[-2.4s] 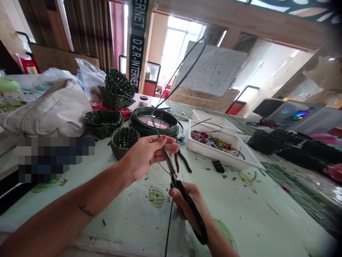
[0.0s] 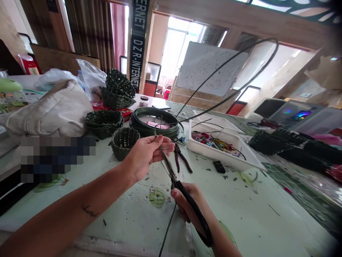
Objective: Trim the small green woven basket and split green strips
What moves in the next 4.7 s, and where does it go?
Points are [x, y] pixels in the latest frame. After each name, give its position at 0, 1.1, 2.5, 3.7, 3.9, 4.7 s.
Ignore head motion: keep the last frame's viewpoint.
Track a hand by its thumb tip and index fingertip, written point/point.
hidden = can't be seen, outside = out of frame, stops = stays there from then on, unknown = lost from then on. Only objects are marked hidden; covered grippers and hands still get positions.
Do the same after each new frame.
left hand: [164, 136]/[170, 141] [165, 139]/[172, 143] [164, 133]/[166, 136] [162, 129]/[167, 137] [162, 130]/[168, 137] [165, 131]/[171, 138]

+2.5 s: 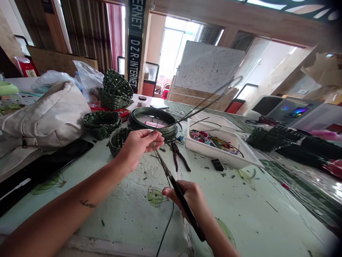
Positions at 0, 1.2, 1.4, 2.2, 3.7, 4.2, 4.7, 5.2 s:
long green strip: [153, 137] [151, 133] [152, 133] [154, 134] [157, 136] [157, 132] [148, 131] [148, 131]
left hand: [160, 132]/[162, 135] [158, 129]/[163, 136] [158, 129]/[164, 136] [161, 130]/[167, 138] [163, 134]/[170, 142] [162, 129]/[167, 135] [155, 126]/[159, 132] [154, 126]/[159, 132]
right hand: [159, 188]/[181, 198] [164, 187]/[177, 199] [168, 186]/[178, 200] [167, 187]/[180, 201] [166, 187]/[180, 202] [162, 186]/[182, 197] [161, 185]/[179, 196] [164, 186]/[180, 196]

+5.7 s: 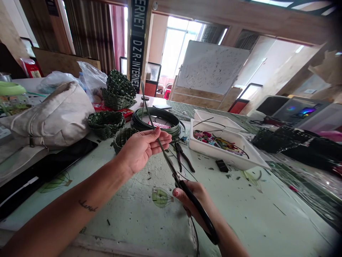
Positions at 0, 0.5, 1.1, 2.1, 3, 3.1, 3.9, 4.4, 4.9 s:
long green strip: [155, 132] [155, 133] [154, 133] [158, 138] [163, 142] [163, 142] [162, 140] [154, 132] [158, 135]
left hand: [160, 128]/[166, 134] [158, 128]/[165, 134] [158, 129]/[164, 133] [164, 133]/[171, 140] [168, 137]/[175, 144] [169, 138]/[176, 145] [165, 133]/[174, 141] [158, 127]/[166, 132] [162, 131]/[172, 136]
right hand: [168, 188]/[185, 199] [167, 185]/[186, 198] [167, 189]/[184, 199] [168, 188]/[186, 199] [168, 190]/[186, 199] [169, 189]/[185, 200] [168, 187]/[182, 200] [169, 190]/[185, 200] [174, 193]/[182, 202]

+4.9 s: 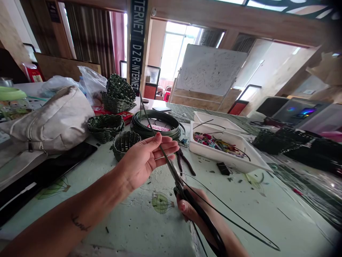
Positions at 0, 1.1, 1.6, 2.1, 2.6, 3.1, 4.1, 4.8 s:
long green strip: [157, 138] [156, 138] [162, 145] [161, 144] [161, 143] [164, 147] [155, 135] [152, 135]
left hand: [161, 135]/[171, 140] [161, 134]/[169, 139] [168, 141]/[176, 146] [168, 140]/[176, 146] [166, 140]/[175, 145] [171, 143]/[180, 149] [158, 130]/[168, 133] [157, 131]/[166, 133]
right hand: [175, 199]/[182, 208] [167, 195]/[183, 207] [175, 197]/[183, 209] [169, 196]/[185, 209] [167, 195]/[186, 208] [170, 196]/[185, 205] [171, 199]/[184, 209] [165, 197]/[181, 208]

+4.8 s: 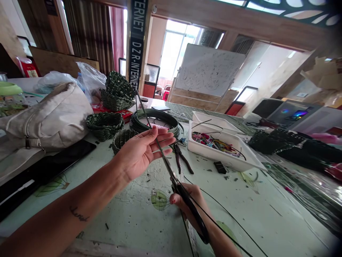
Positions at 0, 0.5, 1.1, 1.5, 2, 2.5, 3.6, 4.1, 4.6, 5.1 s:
long green strip: [153, 133] [156, 135] [160, 138] [159, 137] [158, 137] [158, 138] [165, 145] [159, 136] stops
left hand: [158, 129]/[167, 131] [161, 130]/[170, 133] [165, 134]/[175, 138] [164, 134]/[173, 138] [163, 133]/[172, 137] [162, 134]/[170, 138] [172, 141]/[178, 147] [164, 132]/[172, 135] [163, 134]/[170, 136] [163, 133]/[170, 137]
right hand: [165, 194]/[180, 204] [169, 194]/[183, 201] [172, 195]/[181, 205] [170, 194]/[182, 205] [165, 195]/[180, 206] [176, 193]/[186, 208] [177, 195]/[178, 202] [178, 195]/[181, 205] [175, 194]/[181, 205] [170, 193]/[181, 204]

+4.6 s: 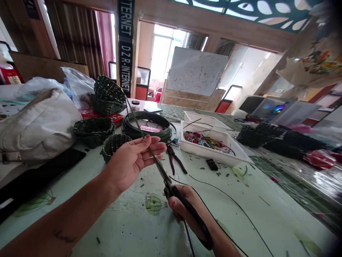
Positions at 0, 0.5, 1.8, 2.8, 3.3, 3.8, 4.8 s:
left hand: [151, 138]/[158, 139] [152, 136]/[158, 140] [155, 140]/[163, 144] [150, 134]/[160, 137] [147, 131]/[156, 135] [151, 135]/[160, 139] [152, 135]/[159, 138]

